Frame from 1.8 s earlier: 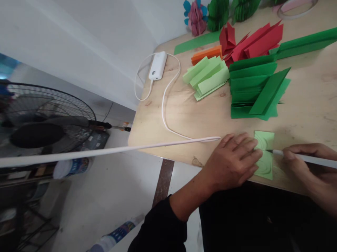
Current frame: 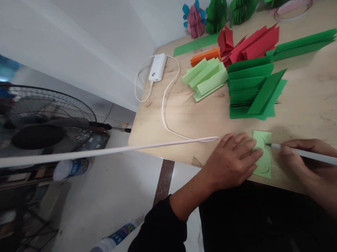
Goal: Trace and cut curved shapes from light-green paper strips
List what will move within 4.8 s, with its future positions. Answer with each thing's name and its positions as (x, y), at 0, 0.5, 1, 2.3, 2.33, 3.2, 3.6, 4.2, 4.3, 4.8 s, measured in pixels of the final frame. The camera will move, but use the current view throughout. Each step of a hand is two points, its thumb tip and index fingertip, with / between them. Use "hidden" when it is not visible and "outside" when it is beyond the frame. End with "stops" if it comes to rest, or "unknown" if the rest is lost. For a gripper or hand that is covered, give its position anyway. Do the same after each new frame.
white pen: (302, 153) (304, 151) (304, 148) (301, 147) (300, 147) (298, 144) (296, 143) (295, 141) stops
right hand: (282, 150)/(285, 150) (279, 146)/(282, 147) (276, 144)/(279, 142) (277, 145)/(279, 142) (277, 144)/(279, 142) (291, 151)/(287, 148) (273, 140)/(276, 141) (270, 139)/(274, 139) stops

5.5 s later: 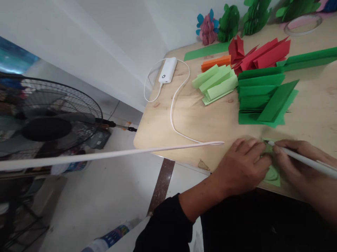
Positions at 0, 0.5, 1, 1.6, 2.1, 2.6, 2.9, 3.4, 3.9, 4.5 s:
white pen: (301, 158) (301, 150) (302, 150) (304, 148) (304, 149) (304, 151) (311, 150) (301, 167) (311, 159) (312, 183)
right hand: (276, 150)/(277, 146) (281, 146)/(283, 146) (278, 146)/(280, 145) (282, 144)/(282, 144) (277, 145)/(278, 145) (279, 146)/(281, 146) (290, 147)/(286, 143) (274, 155)/(264, 138) (282, 151)/(272, 136) (291, 168)/(277, 150)

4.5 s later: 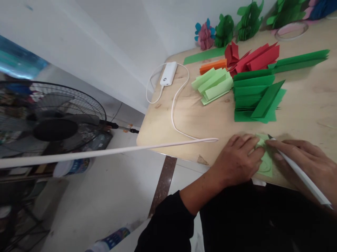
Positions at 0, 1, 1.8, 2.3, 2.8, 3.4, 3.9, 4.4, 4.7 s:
white pen: (299, 171) (300, 167) (299, 167) (299, 168) (317, 186) (314, 192) (312, 189) (310, 185) (308, 184)
right hand: (281, 159)/(269, 144) (279, 158)/(269, 144) (279, 159)/(268, 145) (279, 159)/(269, 145) (290, 169)/(280, 154) (287, 171)/(276, 156) stops

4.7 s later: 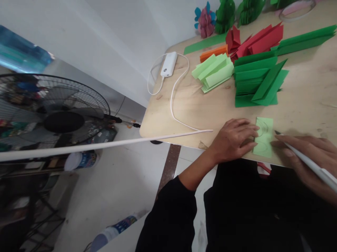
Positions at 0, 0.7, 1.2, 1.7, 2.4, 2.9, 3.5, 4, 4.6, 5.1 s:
white pen: (306, 160) (305, 158) (304, 158) (306, 157) (304, 157) (307, 153) (300, 163) (302, 146) (286, 143) (283, 143)
left hand: (256, 143)/(257, 137) (251, 141)/(256, 138) (252, 141)/(257, 138) (252, 141)/(257, 138) (253, 142)/(257, 140) (256, 143)/(256, 139) (256, 146)/(256, 142) (254, 148)/(256, 144) stops
right hand: (286, 152)/(276, 135) (286, 152)/(278, 135) (286, 153)/(276, 138) (287, 154)/(277, 138) (285, 153)/(274, 140) (288, 152)/(277, 140) (279, 151)/(267, 137) (291, 147)/(281, 138) (272, 142)/(269, 140) (271, 143)/(266, 139)

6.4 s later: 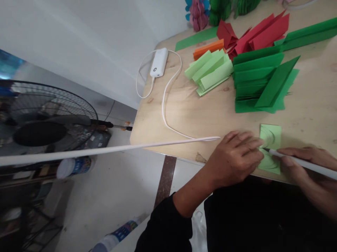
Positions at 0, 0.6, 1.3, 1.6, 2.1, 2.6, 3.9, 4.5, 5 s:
white pen: (300, 162) (302, 163) (307, 164) (315, 163) (315, 167) (315, 185) (307, 165) stops
right hand: (285, 160)/(279, 154) (289, 159)/(284, 156) (291, 161)/(287, 156) (308, 161)/(300, 158) (302, 163)/(293, 157) (290, 178)/(282, 163) (287, 163)/(281, 154) (283, 162)/(278, 154) (282, 163)/(277, 154)

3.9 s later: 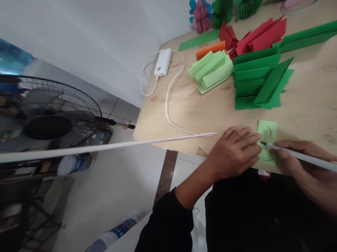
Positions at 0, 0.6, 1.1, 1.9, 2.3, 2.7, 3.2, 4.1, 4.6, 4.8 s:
white pen: (299, 155) (298, 156) (298, 157) (301, 157) (303, 158) (304, 160) (306, 161) (309, 166) (310, 169) (311, 169)
right hand: (281, 154)/(276, 147) (278, 153)/(274, 147) (276, 154)/(273, 147) (281, 155)/(277, 148) (283, 156)/(279, 149) (287, 157)/(283, 150) (288, 158)/(285, 152) (292, 164)/(288, 155) (295, 165)/(291, 156) (295, 166)/(291, 158)

